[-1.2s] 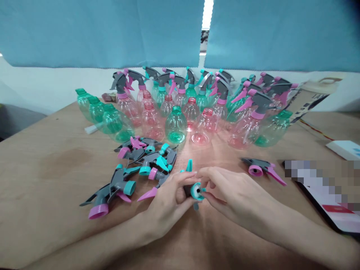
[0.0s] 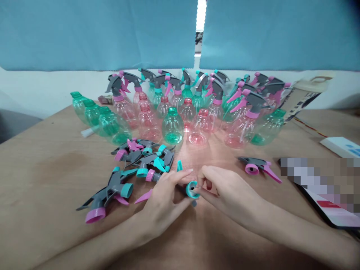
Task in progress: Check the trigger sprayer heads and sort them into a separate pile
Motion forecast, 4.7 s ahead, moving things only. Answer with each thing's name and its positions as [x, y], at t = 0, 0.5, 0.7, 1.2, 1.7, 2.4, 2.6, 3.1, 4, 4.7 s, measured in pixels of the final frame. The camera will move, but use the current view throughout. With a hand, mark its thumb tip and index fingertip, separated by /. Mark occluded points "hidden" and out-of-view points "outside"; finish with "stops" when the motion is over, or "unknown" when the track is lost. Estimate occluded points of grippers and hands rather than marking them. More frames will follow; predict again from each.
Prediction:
teal and gray trigger sprayer head: [190, 187] [191, 187] [191, 186] [191, 189] [194, 190] [233, 231] [285, 211] [262, 198] [253, 185] [253, 185]
pink and gray trigger sprayer head: [156, 179] [156, 179] [156, 179] [156, 179] [156, 179] [156, 179] [156, 179] [157, 186] [183, 203] [179, 193]
left hand: [191, 194]/[191, 172] [188, 195]/[196, 171] [186, 192]/[195, 170] [193, 195]/[197, 169] [193, 198]/[201, 176] [210, 231]/[212, 197] [180, 210]/[188, 201] [149, 181]/[149, 170] [187, 217]/[189, 197] [183, 195]/[185, 179]
right hand: [201, 186]/[207, 191] [204, 193]/[206, 200] [203, 194]/[205, 198] [206, 187]/[206, 190] [209, 190]/[209, 197] [226, 222]/[222, 210] [269, 202]/[262, 198] [247, 183]/[250, 178] [191, 235]/[177, 218] [194, 199]/[185, 188]

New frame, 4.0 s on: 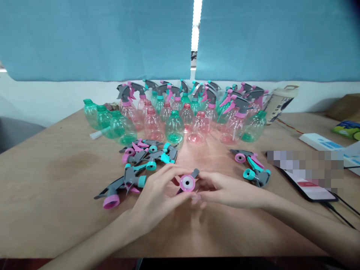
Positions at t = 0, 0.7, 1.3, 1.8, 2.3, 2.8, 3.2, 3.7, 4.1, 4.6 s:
pink and gray trigger sprayer head: [189, 183] [184, 178] [176, 168] [176, 170] [179, 173] stops
left hand: [193, 192]/[194, 175] [188, 179]/[189, 164] [183, 170]/[180, 157] [181, 170]/[180, 161] [184, 175]/[182, 163] [180, 172]/[181, 162] [181, 173]/[182, 163] [180, 173]/[182, 163] [181, 171]/[183, 163] [180, 173]/[180, 159]
right hand: [197, 203]/[185, 193] [198, 175]/[189, 171] [191, 174]/[192, 182] [189, 182]/[200, 185] [190, 172]/[195, 184] [187, 185]/[186, 180] [190, 188]/[193, 185] [185, 187]/[184, 175] [185, 175]/[181, 170] [183, 180]/[178, 169]

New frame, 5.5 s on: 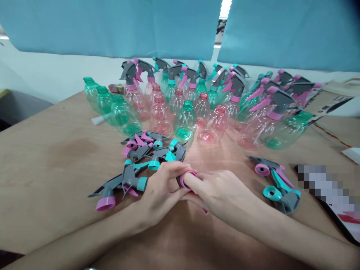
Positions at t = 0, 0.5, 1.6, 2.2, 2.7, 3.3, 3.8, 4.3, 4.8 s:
pink and gray trigger sprayer head: [187, 181] [186, 182] [189, 187] [190, 191] [190, 192] [190, 191] [189, 193] [190, 192] [190, 190]
left hand: [188, 186]/[187, 168] [190, 187]/[186, 166] [195, 194]/[190, 170] [197, 195]/[193, 172] [195, 196]/[195, 174] [195, 196]/[192, 171] [192, 196]/[194, 173] [196, 195]/[195, 162] [193, 192]/[194, 164]
right hand: [190, 191]/[191, 189] [190, 193]/[198, 192] [193, 198]/[212, 201] [199, 190]/[214, 189] [199, 189]/[204, 192] [200, 191]/[207, 195] [199, 195]/[201, 195] [200, 193]/[198, 197] [195, 191]/[195, 192]

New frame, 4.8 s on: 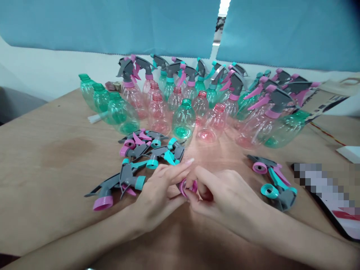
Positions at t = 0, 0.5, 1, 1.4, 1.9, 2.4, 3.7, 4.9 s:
pink and gray trigger sprayer head: [188, 188] [189, 192] [193, 195] [192, 191] [193, 188] [194, 189] [196, 186] [197, 191]
left hand: [191, 191]/[192, 163] [196, 197]/[191, 165] [192, 200]/[199, 174] [193, 195]/[193, 165] [194, 196]/[191, 168] [191, 197]/[196, 171] [191, 193]/[196, 168] [192, 197]/[192, 169]
right hand: [193, 189]/[194, 191] [201, 197]/[193, 185] [196, 200]/[187, 181] [190, 187]/[188, 175] [196, 196]/[189, 174] [195, 197]/[187, 177] [191, 182]/[184, 174] [193, 188]/[185, 179]

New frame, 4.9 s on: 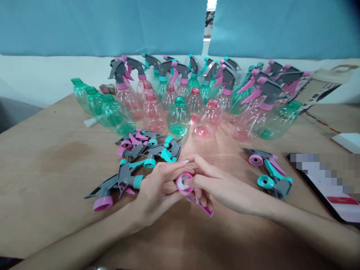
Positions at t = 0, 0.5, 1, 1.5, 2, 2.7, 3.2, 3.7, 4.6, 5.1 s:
pink and gray trigger sprayer head: [186, 185] [186, 186] [184, 184] [181, 188] [179, 190] [294, 166] [287, 161] stops
teal and gray trigger sprayer head: [157, 153] [157, 153] [157, 153] [157, 153] [157, 153] [163, 151] [161, 152] [186, 173] [183, 184] [176, 178]
left hand: [188, 192]/[186, 165] [189, 192]/[188, 168] [186, 189]/[189, 169] [187, 191]/[184, 172] [189, 194]/[185, 177] [177, 168]/[174, 158] [164, 159]/[171, 153] [177, 170]/[173, 172] [194, 192]/[195, 180] [187, 183]/[185, 168]
right hand: [188, 183]/[180, 175] [187, 190]/[177, 169] [186, 195]/[178, 169] [191, 211]/[187, 185] [191, 210]/[187, 194] [291, 169]/[279, 163] [259, 175]/[256, 167] [189, 220]/[185, 176] [208, 186]/[198, 168] [190, 180]/[188, 167]

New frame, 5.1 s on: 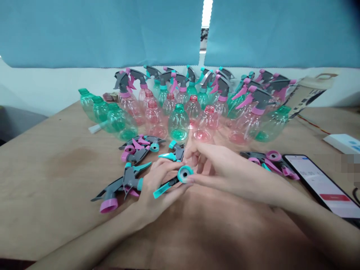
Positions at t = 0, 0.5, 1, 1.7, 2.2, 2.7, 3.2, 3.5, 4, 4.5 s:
teal and gray trigger sprayer head: [178, 178] [187, 179] [192, 184] [187, 182] [186, 186] [188, 181] [193, 181] [187, 183] [189, 191] [190, 191]
left hand: [188, 183]/[186, 169] [182, 183]/[190, 167] [199, 219]/[192, 166] [198, 210]/[195, 167] [201, 218]/[188, 174] [199, 212]/[191, 167] [193, 193]/[193, 171] [188, 187]/[193, 175] [192, 191]/[192, 189] [189, 188]/[192, 188]
right hand: [191, 179]/[188, 168] [190, 174]/[188, 167] [195, 174]/[188, 166] [198, 172]/[202, 164] [193, 178]/[194, 173] [192, 175]/[192, 166] [191, 177]/[191, 168] [194, 176]/[196, 176] [201, 182]/[199, 189] [202, 188]/[195, 190]

